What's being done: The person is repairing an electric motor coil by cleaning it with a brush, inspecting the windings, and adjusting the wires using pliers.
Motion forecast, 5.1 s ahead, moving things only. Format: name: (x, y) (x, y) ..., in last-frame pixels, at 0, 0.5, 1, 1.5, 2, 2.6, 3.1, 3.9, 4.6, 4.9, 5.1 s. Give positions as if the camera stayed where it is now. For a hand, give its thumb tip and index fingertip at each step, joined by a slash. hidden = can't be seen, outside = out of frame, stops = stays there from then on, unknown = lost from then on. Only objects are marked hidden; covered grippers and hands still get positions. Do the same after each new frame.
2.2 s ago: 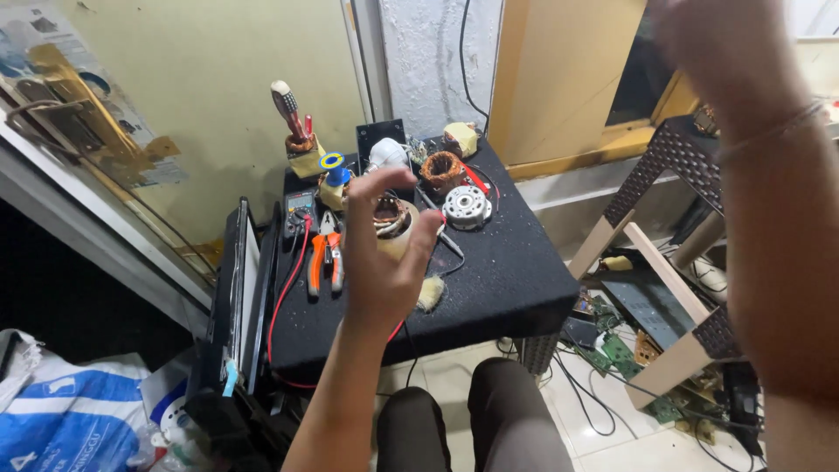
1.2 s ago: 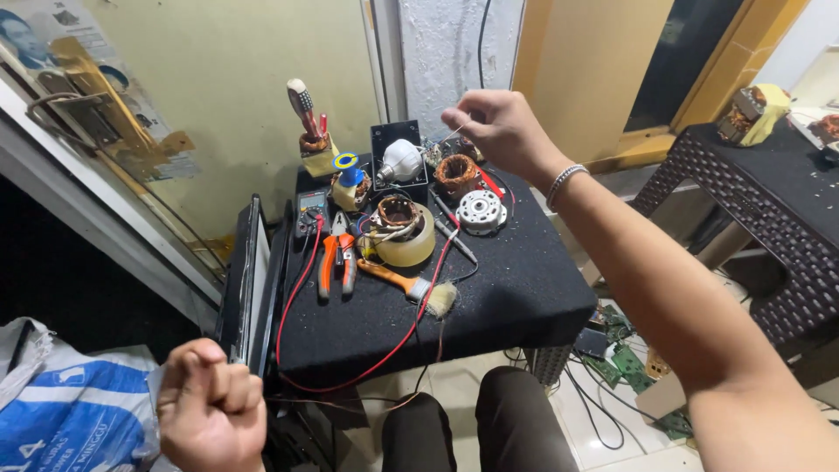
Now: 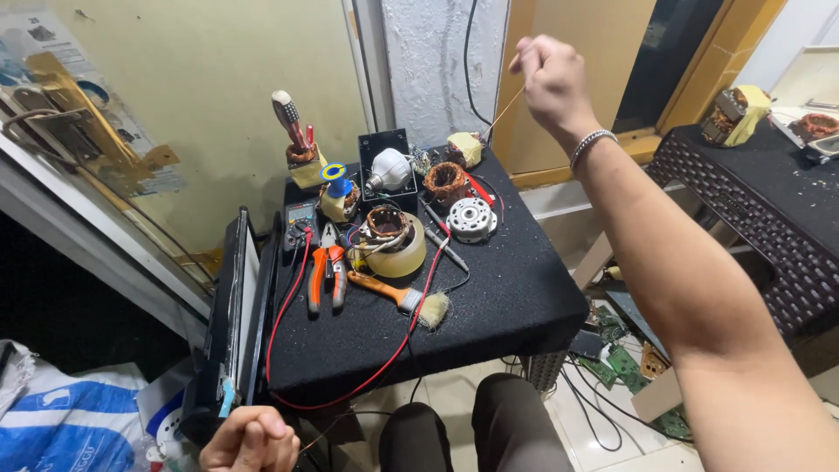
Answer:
thin copper wire: (482, 142) (532, 82) (547, 85) (538, 55) (521, 71) (510, 87) (466, 160) (434, 176) (370, 303) (389, 295) (376, 312)
left hand: (256, 430)/(284, 429) (253, 435)/(280, 436) (161, 447)/(189, 439) (233, 432)/(242, 422) (114, 417)/(127, 429) (241, 442)/(210, 395) (477, 196)/(457, 166) (270, 243)/(296, 248) (344, 318)/(358, 331) (335, 332)/(352, 341) (330, 346)/(354, 352)

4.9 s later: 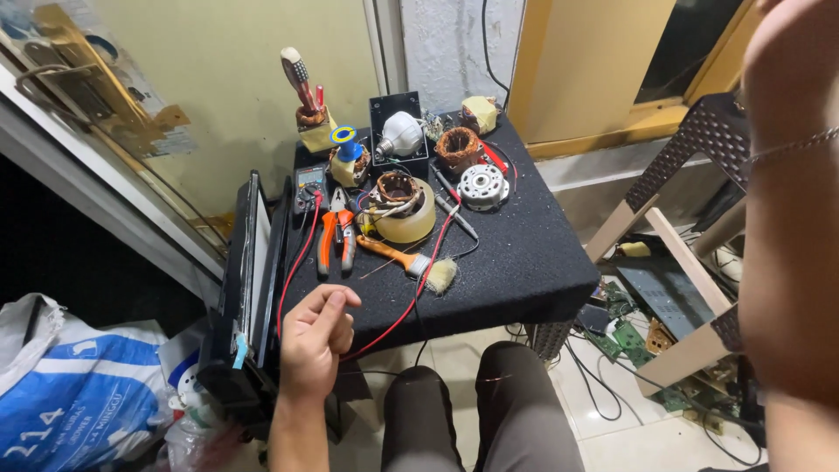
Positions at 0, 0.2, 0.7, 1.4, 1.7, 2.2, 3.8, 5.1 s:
thin copper wire: (393, 262) (379, 278) (399, 278) (391, 294) (383, 276) (393, 308) (360, 324) outside
left hand: (339, 296)/(356, 306) (333, 309)/(357, 316) (310, 331)/(342, 328) (397, 341)/(409, 327) (323, 241)/(364, 251) (377, 237)/(388, 242) outside/(9, 438) (407, 20)/(416, 28)

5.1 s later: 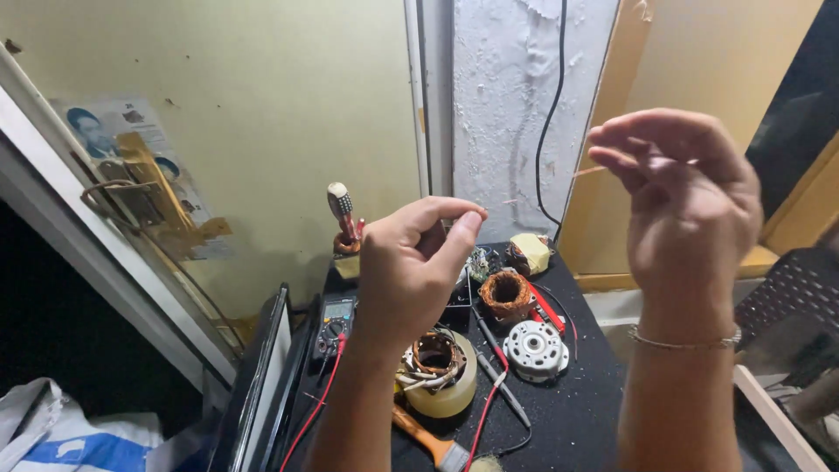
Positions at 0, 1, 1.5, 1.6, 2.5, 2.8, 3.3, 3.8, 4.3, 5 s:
thin copper wire: (544, 186) (493, 233) (494, 234) (495, 234) (492, 237) (497, 236) (495, 229) (497, 242) (494, 233) (489, 227)
left hand: (475, 219)/(484, 224) (481, 233)/(486, 238) (485, 234)/(487, 237) (484, 235)/(486, 238) (482, 240)/(484, 239) (484, 239)/(485, 238) (478, 234)/(483, 228) (481, 241)/(490, 246) (483, 232)/(485, 231) (479, 229)/(480, 233)
right hand: (641, 176)/(637, 137) (507, 242)/(505, 237) (496, 247)/(499, 247) (515, 235)/(501, 238) (502, 260)/(524, 239) (512, 252)/(518, 223) (511, 233)/(511, 232) (515, 236)/(512, 245) (509, 242)/(508, 248) (499, 228)/(501, 231)

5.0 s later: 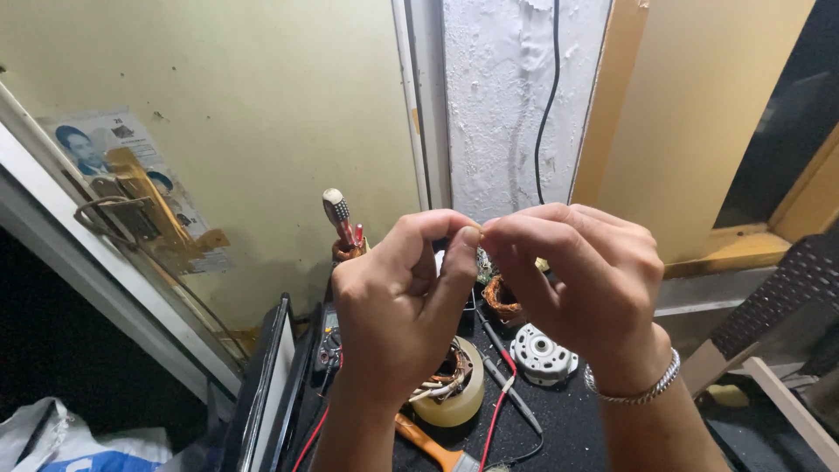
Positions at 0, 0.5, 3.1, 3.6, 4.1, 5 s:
thin copper wire: (480, 232) (489, 238) hidden outside outside (470, 250)
right hand: (491, 234)/(494, 237) (508, 233)/(502, 249) unknown

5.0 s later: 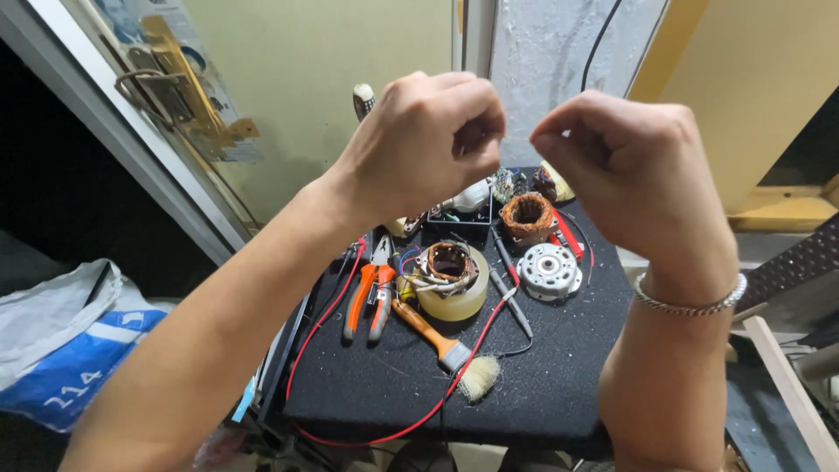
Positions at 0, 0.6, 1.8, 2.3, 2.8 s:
thin copper wire: (518, 140) hidden (478, 301) (381, 424) (381, 417)
left hand: (489, 136)/(489, 136) (439, 269)/(416, 212) (453, 305)/(463, 281) (462, 294)/(466, 275) (469, 283)/(455, 281)
right hand: (536, 137)/(544, 152) (553, 103)/(555, 112) (499, 298)/(502, 296) stops

